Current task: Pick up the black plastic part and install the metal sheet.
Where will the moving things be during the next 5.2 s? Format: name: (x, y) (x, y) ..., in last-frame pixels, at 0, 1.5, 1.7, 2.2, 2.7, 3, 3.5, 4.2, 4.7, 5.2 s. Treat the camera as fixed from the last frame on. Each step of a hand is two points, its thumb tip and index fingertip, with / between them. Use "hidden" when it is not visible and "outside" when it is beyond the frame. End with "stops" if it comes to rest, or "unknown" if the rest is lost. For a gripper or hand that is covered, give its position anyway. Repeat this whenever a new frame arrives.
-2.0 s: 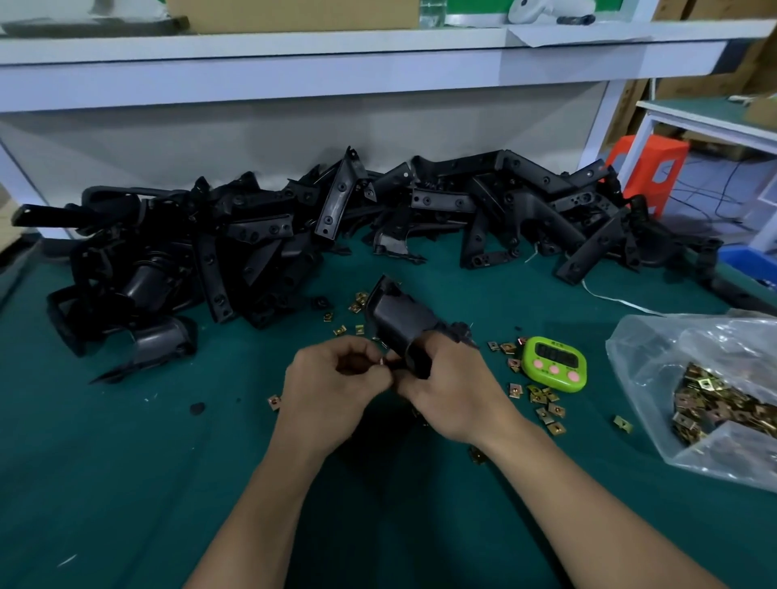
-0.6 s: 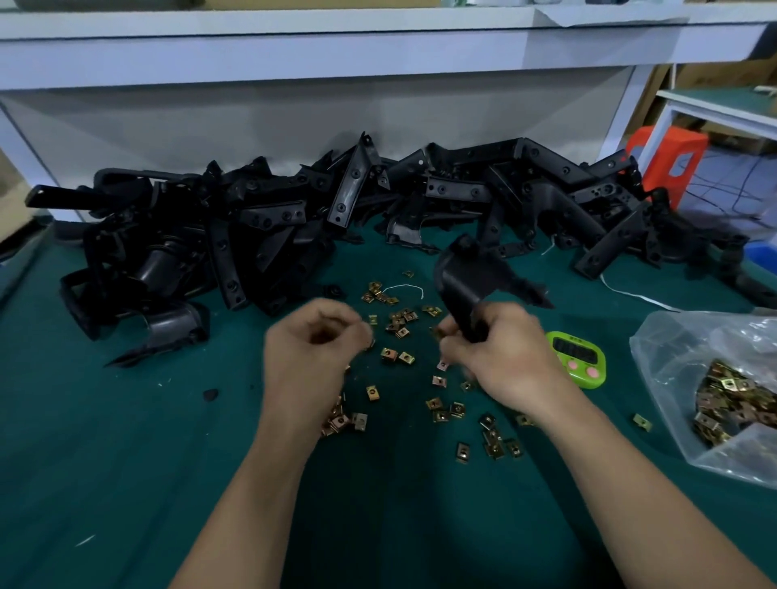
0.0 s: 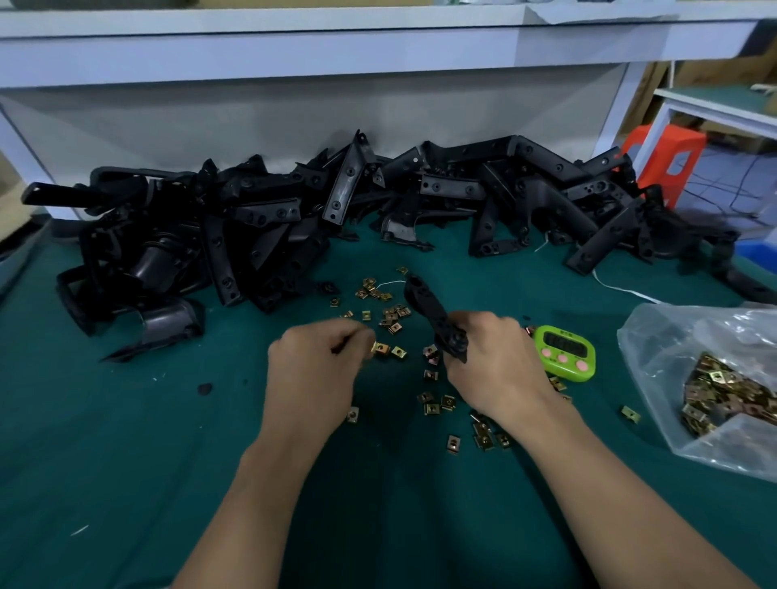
black plastic angled bracket: (442, 323) (440, 338) (438, 336) (438, 337) (438, 337) (434, 338) (426, 349) (407, 368) (416, 346) (422, 345)
left hand: (363, 333)/(373, 350) (397, 322)/(403, 347) (394, 319)/(402, 345) (391, 320)/(399, 348) (388, 319)/(396, 346) (397, 324)/(405, 353) (399, 329)/(404, 360) (367, 347)/(364, 401) (439, 340)/(414, 379) (438, 342)/(412, 382)
right hand: (456, 344)/(458, 353) (468, 352)/(460, 339) (467, 352)/(460, 342) (463, 355)/(457, 345) (463, 355)/(457, 344) (474, 349)/(457, 339) (456, 360)/(446, 344) (424, 376)/(427, 357) (441, 371)/(443, 358) (445, 346)/(458, 347)

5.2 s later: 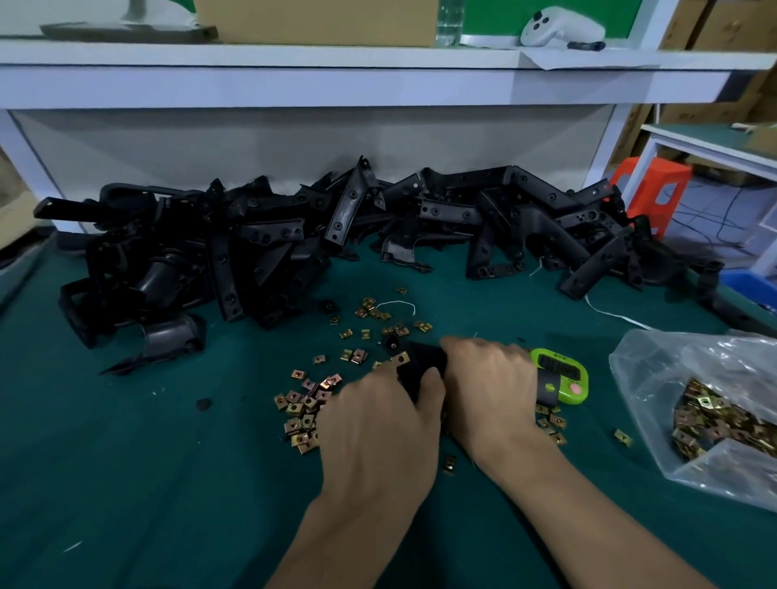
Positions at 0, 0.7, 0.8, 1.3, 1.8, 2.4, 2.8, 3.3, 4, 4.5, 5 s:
black plastic angled bracket: (420, 364) (419, 367) (422, 359) (431, 358) (444, 353) (442, 354) (450, 355) (435, 358) (450, 317) (439, 330) (462, 328)
small brass metal clip: (399, 358) (399, 341) (399, 338) (410, 339) (425, 331) (424, 332) (436, 333) (417, 337) (454, 285) (432, 299) (451, 301)
small brass metal clip: hidden hidden hidden hidden hidden hidden (398, 357) (379, 376) hidden hidden hidden
left hand: (437, 362)/(410, 401) (393, 338)/(384, 396) (343, 318)/(369, 328) (340, 375)/(344, 375) (348, 379)/(360, 360) (374, 355)/(385, 350) (391, 363)/(390, 336) (364, 366)/(375, 351) (366, 380)/(374, 350) (413, 389)/(420, 367) (413, 353)/(413, 349)
right hand: (443, 366)/(455, 367) (440, 378)/(439, 369) (441, 376)/(443, 365) (452, 374)/(448, 370) (458, 367)/(461, 370) (450, 370)/(452, 369) (446, 361)/(444, 359) (429, 384)/(443, 393) (429, 351)/(430, 371) (426, 361)/(425, 362) (461, 348)/(450, 348)

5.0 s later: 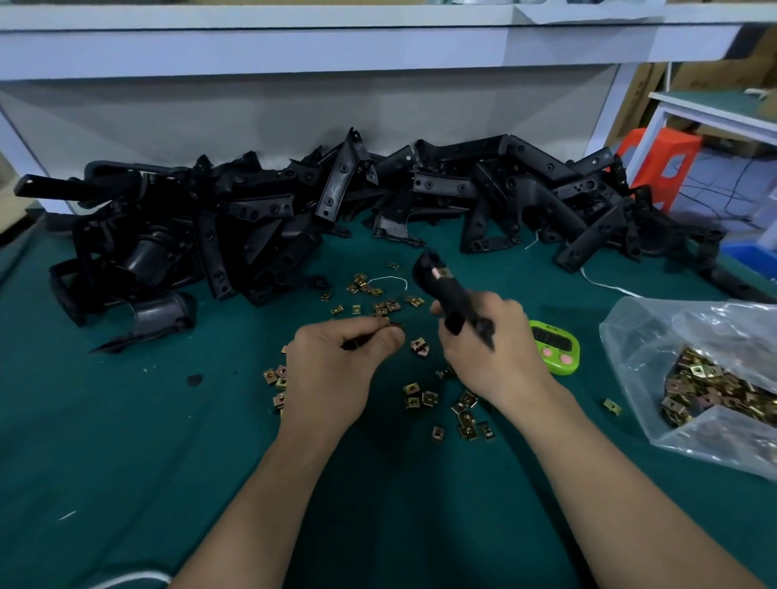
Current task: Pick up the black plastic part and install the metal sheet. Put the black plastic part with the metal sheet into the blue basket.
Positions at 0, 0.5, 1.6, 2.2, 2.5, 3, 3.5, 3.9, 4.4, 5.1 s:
black plastic angled bracket: (452, 300) (445, 317) (436, 319) (434, 327) (418, 326) (417, 337) (432, 325) (431, 325) (634, 306) outside
small brass metal clip: (441, 273) (424, 295) (412, 302) (410, 313) (392, 312) (394, 326) (410, 304) (410, 309) hidden hidden
small brass metal clip: hidden (401, 324) (421, 345) (424, 351) (405, 348) (417, 345) (429, 343) (431, 342) (591, 301) hidden
left hand: (400, 325)/(399, 320) (395, 326)/(402, 316) (418, 348)/(422, 343) (420, 353)/(413, 348) (398, 348)/(385, 338) (423, 347)/(406, 330) (416, 335)/(419, 320) (431, 360)/(420, 320) (594, 256)/(617, 266) outside
right hand: (451, 320)/(440, 321) (465, 333)/(459, 317) (480, 334)/(468, 325) (468, 321)/(464, 326) (456, 338)/(450, 332) (434, 352)/(437, 341) (447, 340)/(448, 334) (441, 340)/(444, 330) (665, 341)/(667, 318) outside

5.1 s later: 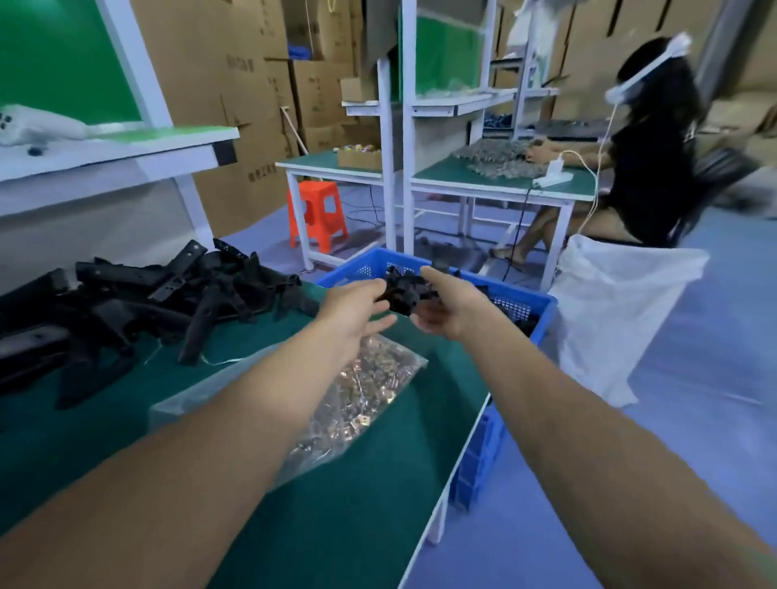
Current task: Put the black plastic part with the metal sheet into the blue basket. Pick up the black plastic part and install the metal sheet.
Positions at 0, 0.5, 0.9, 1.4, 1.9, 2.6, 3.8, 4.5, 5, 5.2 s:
black plastic angled bracket: (25, 343) (25, 343) (25, 343) outside outside outside outside outside stops
left hand: (385, 287)/(380, 284) (91, 316)/(103, 310) outside outside outside outside outside outside outside outside
right hand: (416, 280)/(421, 294) (257, 309)/(240, 314) (43, 413)/(67, 380) outside outside outside outside outside stops

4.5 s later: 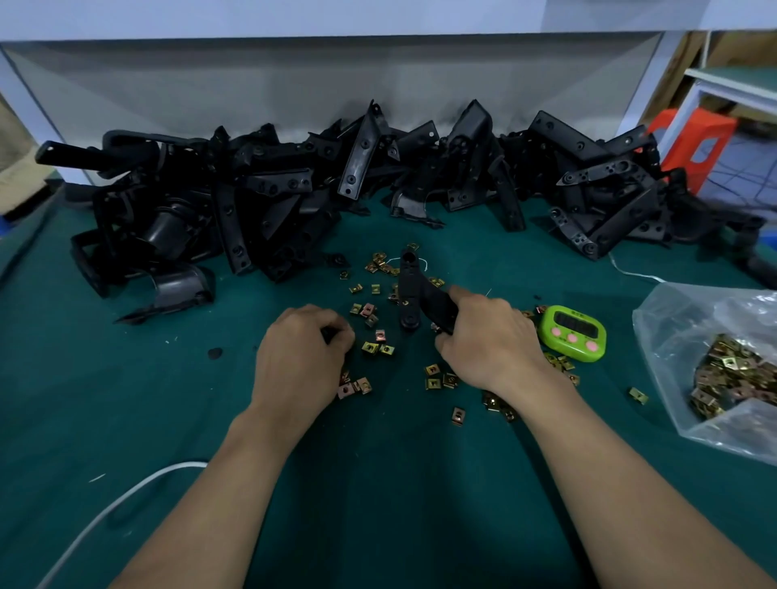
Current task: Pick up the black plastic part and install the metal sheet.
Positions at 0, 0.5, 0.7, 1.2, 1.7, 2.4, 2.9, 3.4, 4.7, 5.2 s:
black plastic angled bracket: (429, 300) (429, 301) (429, 302) (419, 302) (415, 305) (410, 316) (404, 318) (409, 318) (430, 302) (427, 307)
small brass metal clip: hidden hidden hidden (361, 314) (375, 318) (372, 310) (371, 312) (382, 312) (406, 284) (402, 290)
left hand: (347, 329)/(352, 332) (346, 336)/(350, 338) (328, 306)/(339, 296) (359, 320)/(360, 297) (373, 320)/(373, 298) (377, 316)/(371, 301) (376, 320)/(362, 311) (295, 284)/(357, 289) (288, 337)/(325, 312) (339, 347)/(339, 349)
right hand: (443, 327)/(441, 303) (444, 328)/(440, 300) (443, 329)/(441, 304) (433, 330)/(425, 291) (435, 335)/(428, 304) (438, 332)/(418, 297) (451, 334)/(441, 325) (430, 338)/(425, 318) (451, 325)/(440, 299) (448, 328)/(436, 299)

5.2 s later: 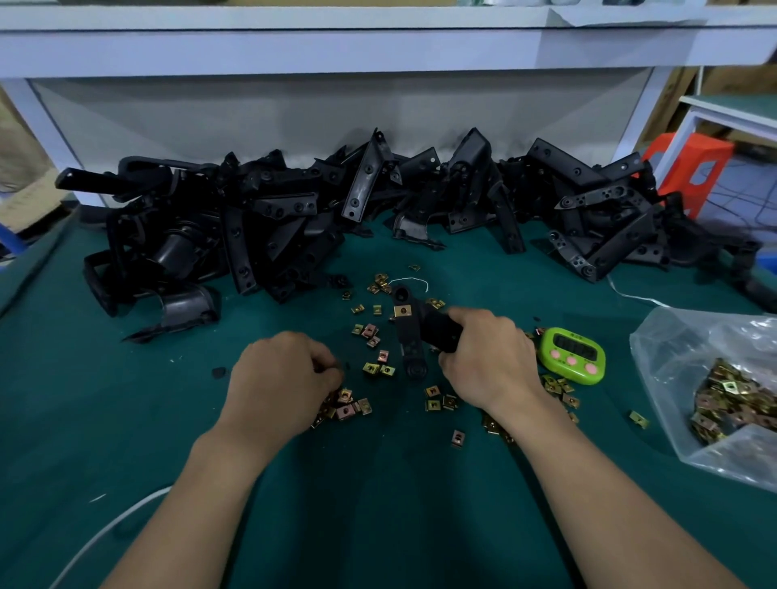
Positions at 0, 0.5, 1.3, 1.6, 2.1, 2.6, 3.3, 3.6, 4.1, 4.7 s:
black plastic angled bracket: (427, 328) (428, 328) (428, 324) (428, 323) (428, 324) (423, 325) (425, 321) (474, 322) outside outside
small brass metal clip: (403, 311) (402, 311) (404, 307) (402, 308) (403, 309) (397, 317) (403, 297) (455, 290) outside hidden
small copper-coloured metal clip: hidden hidden (384, 341) (398, 353) (395, 347) (402, 344) (410, 340) (461, 336) hidden hidden
left hand: (340, 367)/(340, 370) (336, 369)/(319, 379) (376, 336)/(391, 349) (393, 347)/(399, 365) (390, 339)/(396, 357) (406, 353)/(406, 371) (397, 325)/(403, 372) (451, 319)/(464, 370) outside outside
right hand: (448, 349)/(436, 321) (447, 350)/(437, 323) (449, 343)/(440, 327) (448, 340)/(439, 322) (446, 343)/(436, 322) (458, 343)/(448, 335) (442, 348)/(434, 331) (486, 362)/(474, 359) outside outside

